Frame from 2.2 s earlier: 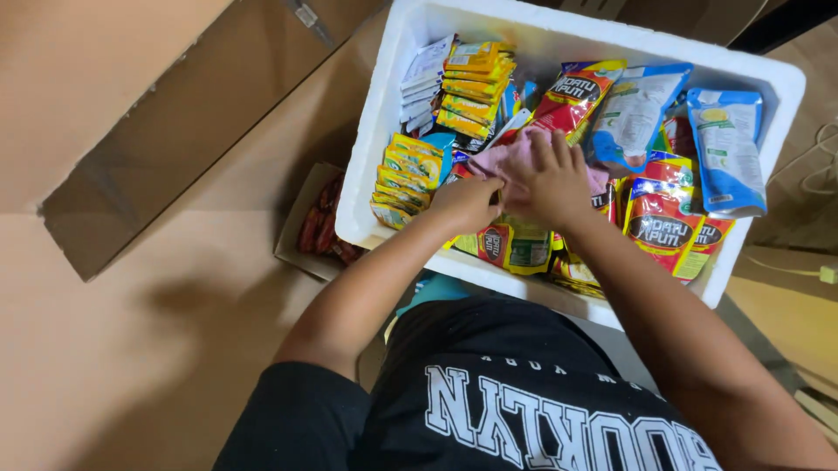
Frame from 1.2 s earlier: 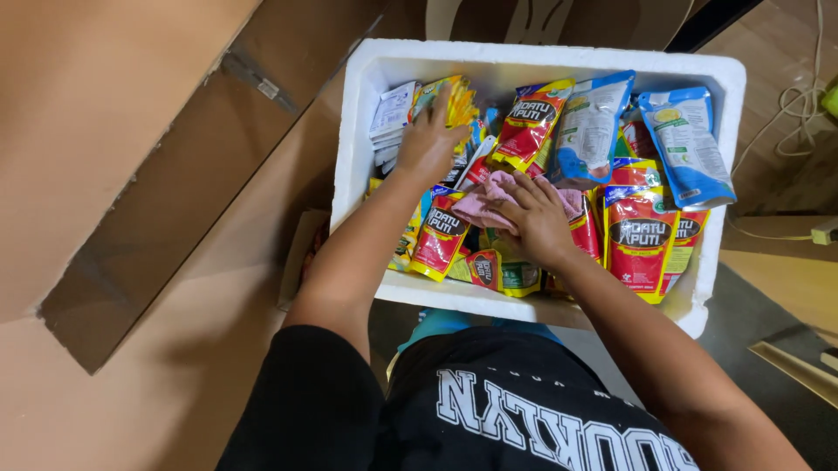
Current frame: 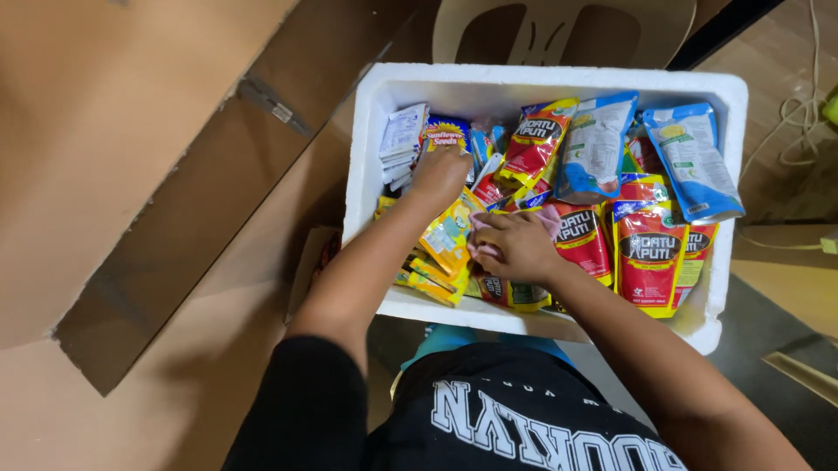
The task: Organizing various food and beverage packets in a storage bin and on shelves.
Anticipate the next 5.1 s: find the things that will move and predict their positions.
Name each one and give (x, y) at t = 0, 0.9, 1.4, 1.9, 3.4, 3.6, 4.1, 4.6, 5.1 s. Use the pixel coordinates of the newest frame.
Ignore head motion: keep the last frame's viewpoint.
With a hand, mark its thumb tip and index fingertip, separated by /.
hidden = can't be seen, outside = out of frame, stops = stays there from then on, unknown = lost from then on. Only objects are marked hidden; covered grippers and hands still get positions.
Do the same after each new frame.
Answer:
pink cloth: (513, 229) (513, 239) (518, 235) (510, 190) (578, 186) (559, 206) (544, 158) (519, 198) (498, 231)
blue sunflower seed packets: (445, 141) (447, 138) (458, 161) (468, 174) (469, 235) (475, 214) (481, 223) (488, 191) (507, 186)
left hand: (460, 169)/(462, 167) (455, 171)/(468, 144) (446, 182)/(475, 161) (466, 180)/(456, 140) (472, 258)/(502, 242) (475, 245)/(484, 196) (463, 229)/(456, 192) (474, 237)/(475, 204) (486, 203)/(463, 157)
right hand: (480, 259)/(476, 242) (489, 266)/(480, 249) (488, 264)/(484, 246) (533, 179)/(526, 179) (617, 171)/(603, 175) (585, 189)/(571, 189) (534, 169)/(541, 147) (517, 183)/(486, 166) (513, 209)/(516, 171)

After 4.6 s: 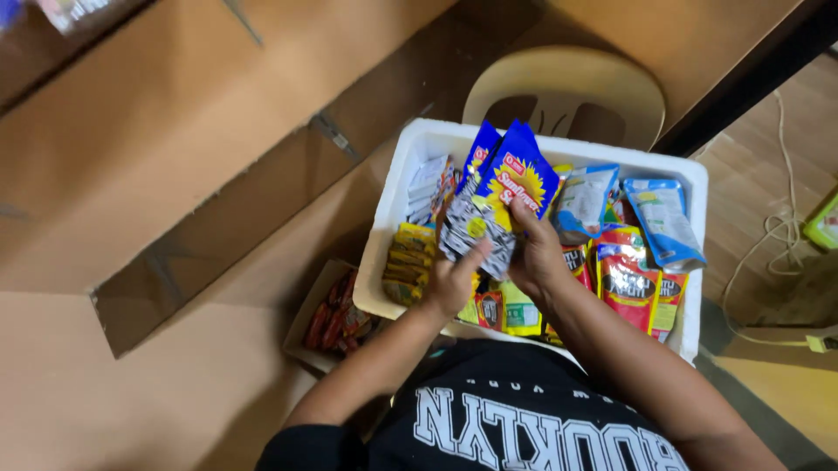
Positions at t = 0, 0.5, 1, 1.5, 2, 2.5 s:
pink cloth: (521, 237) (501, 270) stops
blue sunflower seed packets: (499, 196) (513, 208) (517, 227) (529, 188) (477, 65) outside
left hand: (484, 244)/(486, 221) (494, 230)/(478, 191) (499, 238)/(483, 204) (506, 204)/(486, 180) (451, 126)/(396, 54) outside
right hand: (521, 201)/(498, 190) (517, 235)/(521, 204) (515, 238)/(526, 212) (528, 189)/(531, 166) (481, 109)/(499, 45) unknown

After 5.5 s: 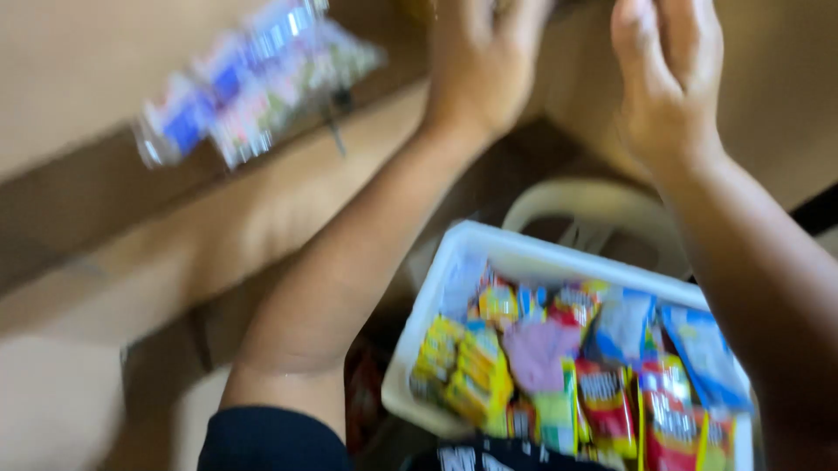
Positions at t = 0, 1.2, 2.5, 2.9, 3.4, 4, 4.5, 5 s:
pink cloth: (538, 353) (514, 349) (538, 390) stops
bunch of yellow Tang sachets: (479, 377) (479, 377) (479, 377) (479, 377) (484, 349) (487, 356) (477, 331) (537, 312)
single yellow Tang sachet: (498, 304) (493, 266) (553, 304) (530, 337) (547, 346) (543, 350) (562, 347) (587, 323)
left hand: (571, 21)/(559, 17) (500, 284)/(501, 277) (546, 327)/(556, 307) (494, 315)/(480, 303) (487, 339)/(470, 317) (496, 347)/(480, 330) (467, 328)/(459, 311) (521, 323)/(495, 275)
right hand: (636, 18)/(631, 32) (521, 377)/(519, 344) (565, 306)/(546, 303) (541, 335)/(535, 335) (559, 342)/(550, 339) (554, 347)/(546, 342) (573, 344)/(563, 339) (592, 321)/(551, 299)

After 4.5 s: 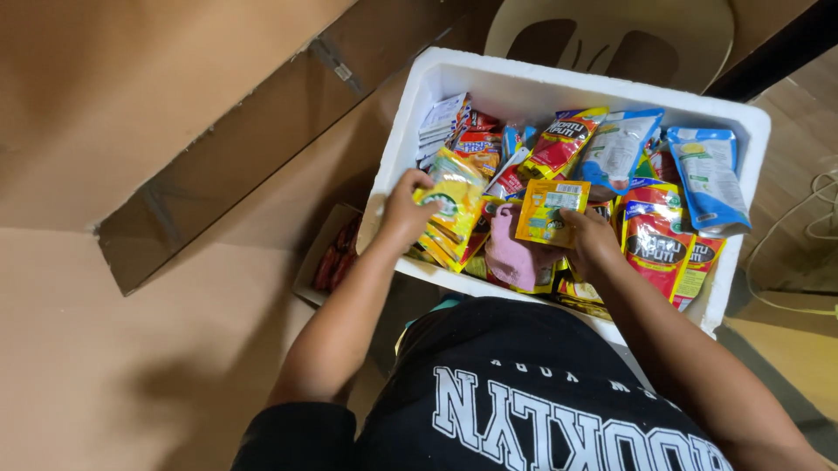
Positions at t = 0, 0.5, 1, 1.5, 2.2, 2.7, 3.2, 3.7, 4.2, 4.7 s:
bunch of yellow Tang sachets: (452, 207) (569, 251) hidden (570, 419) (504, 368) (663, 377) hidden hidden hidden hidden
single yellow Tang sachet: (551, 212) (576, 187) hidden hidden (557, 186) (509, 235) stops
left hand: (442, 204)/(430, 187) (491, 196)/(457, 137) (497, 229)/(462, 149) (506, 210)/(469, 137) (467, 200)/(463, 163) (503, 195)/(493, 129) (526, 197)/(482, 73) unknown
right hand: (563, 208)/(553, 203) (581, 181)/(533, 160) (535, 264)/(587, 156) (511, 222)/(574, 132) (552, 187)/(555, 162) (595, 195)/(584, 150) (565, 165)/(594, 116) unknown

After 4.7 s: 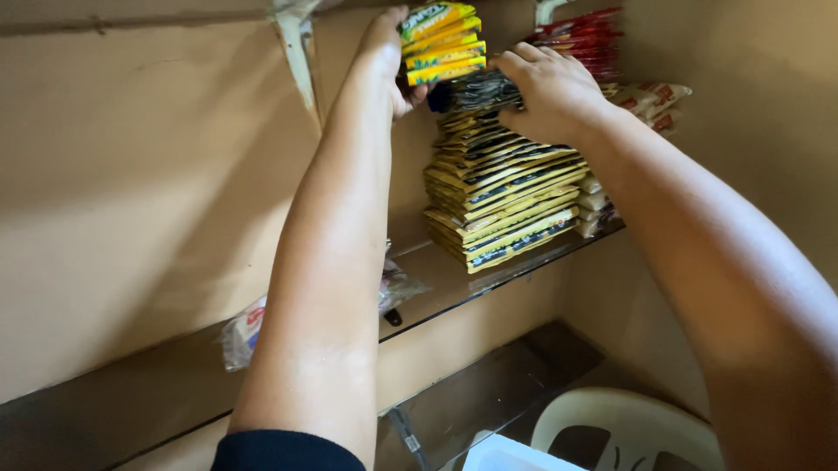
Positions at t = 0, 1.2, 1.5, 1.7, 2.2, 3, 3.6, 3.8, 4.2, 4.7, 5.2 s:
pink cloth: outside outside outside outside outside outside outside outside (551, 450) outside outside
bunch of yellow Tang sachets: (443, 43) (482, 35) (487, 39) (488, 41) hidden hidden hidden hidden hidden hidden hidden
single yellow Tang sachet: outside outside outside outside outside outside outside (519, 463) (520, 459) (522, 453) outside
left hand: (402, 3)/(434, 36) (438, 20)/(455, 28) (445, 23)/(460, 33) (442, 19)/(463, 32) (505, 122)/(504, 119) outside outside/(515, 468) outside/(509, 464) outside (529, 467)/(518, 432) (327, 277)/(308, 233)
right hand: (506, 118)/(497, 59) (537, 51)/(565, 4) (538, 54)/(562, 7) (537, 60)/(561, 12) (546, 109)/(551, 122) outside outside outside outside/(557, 459) outside/(560, 436) (408, 311)/(409, 274)

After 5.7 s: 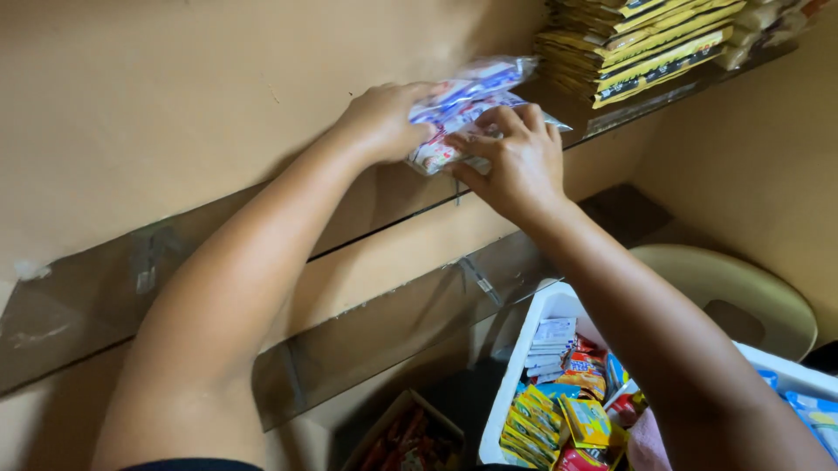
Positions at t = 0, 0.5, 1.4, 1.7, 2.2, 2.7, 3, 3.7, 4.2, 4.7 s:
pink cloth: (646, 442) (646, 442) (646, 442) (646, 442) (646, 442) (631, 397) (624, 372) (624, 358) (624, 349) (624, 349)
single yellow Tang sachet: (585, 421) (585, 421) (585, 421) (585, 421) (585, 421) (574, 376) (591, 369) (640, 348) (644, 377) (637, 387)
clear plastic packs of blue and green sachets: (474, 111) (487, 74) (498, 80) (511, 124) hidden hidden hidden hidden hidden hidden
left hand: (429, 132)/(442, 85) (454, 89)/(468, 51) (475, 120)/(476, 50) unknown
right hand: (450, 171)/(452, 141) (468, 131)/(470, 101) (546, 103)/(532, 92) (576, 141)/(570, 120) (657, 326)/(652, 311) (621, 421)/(624, 386) (633, 393)/(634, 362) (667, 348)/(638, 337) (658, 377)/(656, 361) (646, 385)/(649, 368)

